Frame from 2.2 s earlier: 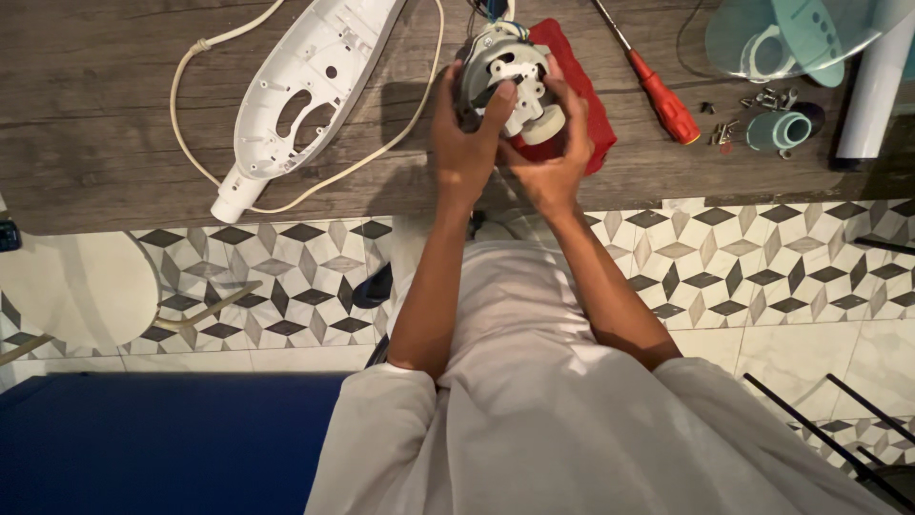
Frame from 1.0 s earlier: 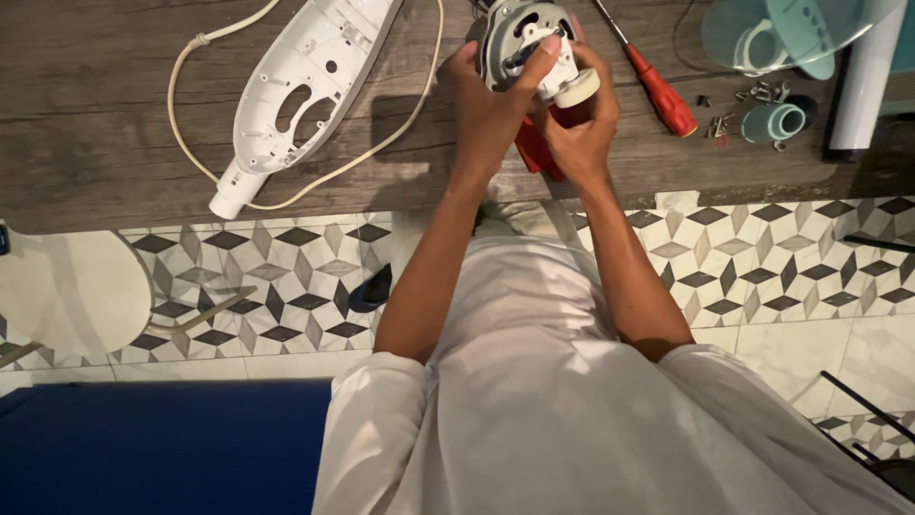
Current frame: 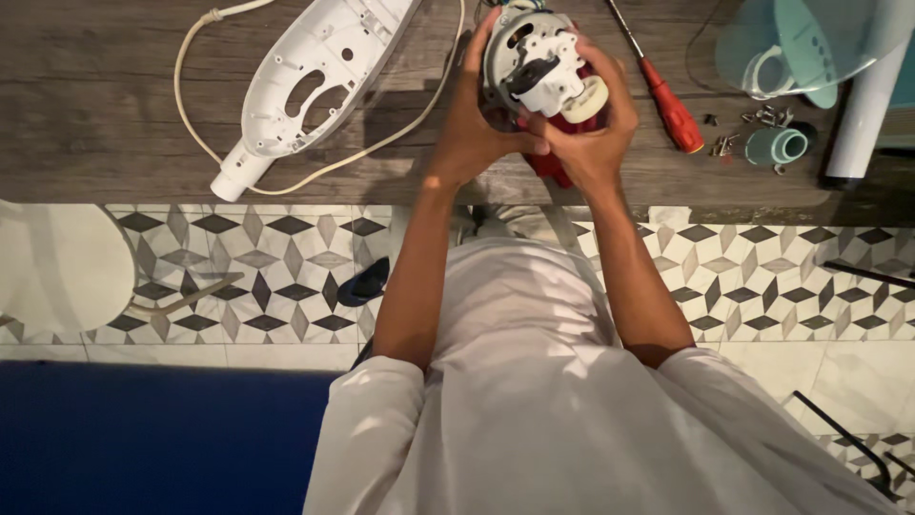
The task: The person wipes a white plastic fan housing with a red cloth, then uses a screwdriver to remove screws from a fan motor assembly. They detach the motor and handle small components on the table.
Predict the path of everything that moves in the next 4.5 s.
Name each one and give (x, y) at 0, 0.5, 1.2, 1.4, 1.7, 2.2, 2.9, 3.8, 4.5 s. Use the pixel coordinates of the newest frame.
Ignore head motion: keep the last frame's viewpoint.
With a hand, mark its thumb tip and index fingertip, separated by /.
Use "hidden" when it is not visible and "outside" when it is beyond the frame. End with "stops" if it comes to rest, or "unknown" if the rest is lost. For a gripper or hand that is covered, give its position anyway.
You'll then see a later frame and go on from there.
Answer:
round metal fan motor: (526, 54) (534, 61) (493, 57) (493, 61) (503, 56) (526, 53) (532, 53) (496, 65) (494, 72)
white plastic gearbox with cream wheel: (555, 80) (647, 36) (622, 49) (615, 52) (593, 67) (589, 67) (554, 75) (512, 98) (513, 101)
left hand: (550, 153)/(493, 18) (548, 123)/(498, 16) (526, 113)/(463, 8) (531, 119)/(467, 14) (547, 100)/(463, 19) (552, 102)/(480, 33) (500, 127)/(483, 50) (476, 83)/(450, 64) (486, 93)/(448, 69)
right hand: (525, 111)/(575, 46) (594, 68)/(654, 26) (585, 87)/(623, 51) (579, 89)/(615, 48) (553, 104)/(592, 62) (543, 97)/(603, 57) (514, 96)/(583, 51) (502, 123)/(542, 81) (506, 128)/(539, 85)

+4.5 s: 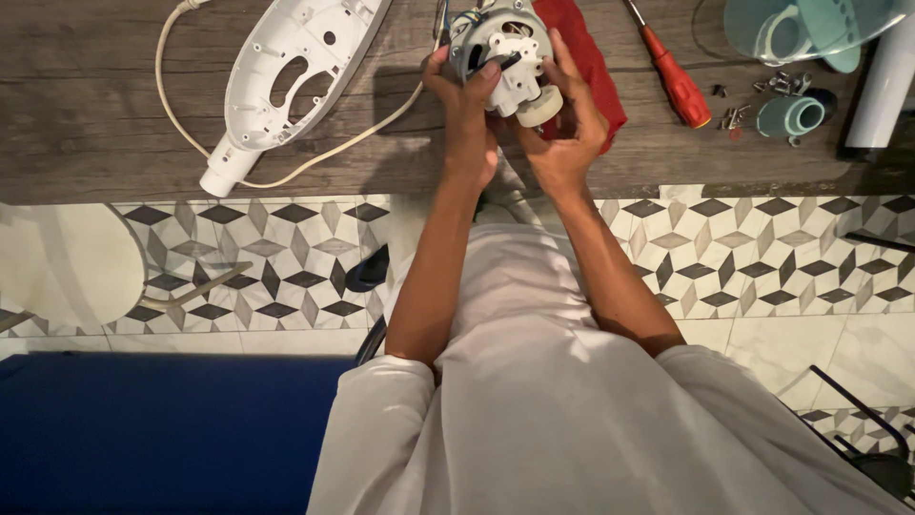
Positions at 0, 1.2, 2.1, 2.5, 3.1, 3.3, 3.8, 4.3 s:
left hand: (489, 72)/(448, 47) (491, 90)/(443, 31) (504, 84)/(446, 31) (497, 87)/(443, 29) (486, 77)/(444, 25) (516, 95)/(443, 27) (526, 91)/(452, 31) (541, 83)/(458, 28)
right hand: (512, 109)/(547, 61) (494, 127)/(532, 72) (495, 127)/(535, 78) (493, 125)/(530, 74) (494, 120)/(525, 73) (501, 118)/(524, 73) (501, 122)/(557, 71) (523, 116)/(566, 60)

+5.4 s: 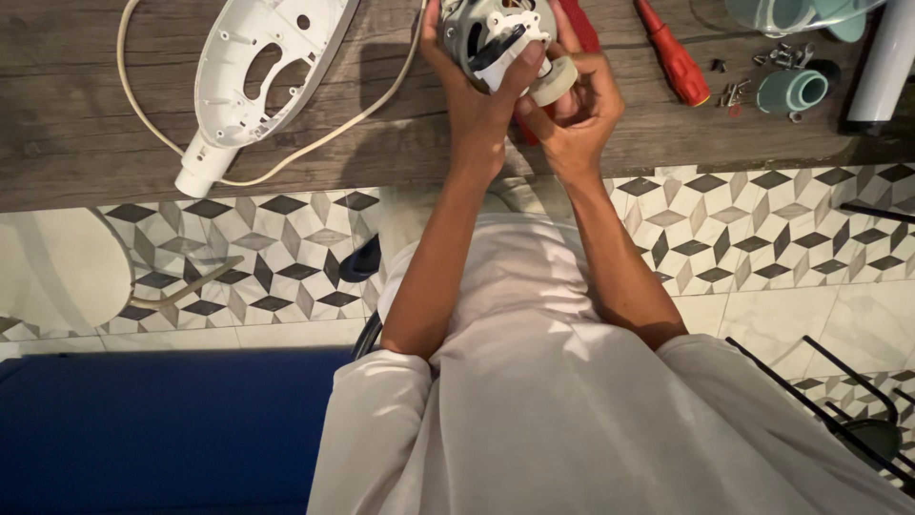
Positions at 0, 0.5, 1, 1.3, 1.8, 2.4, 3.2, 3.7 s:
round metal fan motor: (495, 29) (497, 26) (495, 27) (495, 20) (480, 8) outside (509, 11) (489, 16)
white plastic gearbox with cream wheel: (520, 59) (520, 57) (520, 51) (531, 39) (535, 15) (527, 21) (503, 36) (487, 40)
small metal screw: hidden hidden hidden hidden hidden hidden (742, 125) (697, 115)
left hand: (534, 57)/outside (537, 56)/outside (529, 43)/outside (524, 26)/outside (517, 0)/outside outside (499, 10)/outside (474, 20)/outside
right hand: (520, 97)/(557, 69) (516, 101)/(559, 68) (500, 101)/(573, 26) (491, 85)/(563, 8) (508, 60)/outside (518, 85)/outside (739, 135)/(753, 127) (703, 115)/(704, 111)

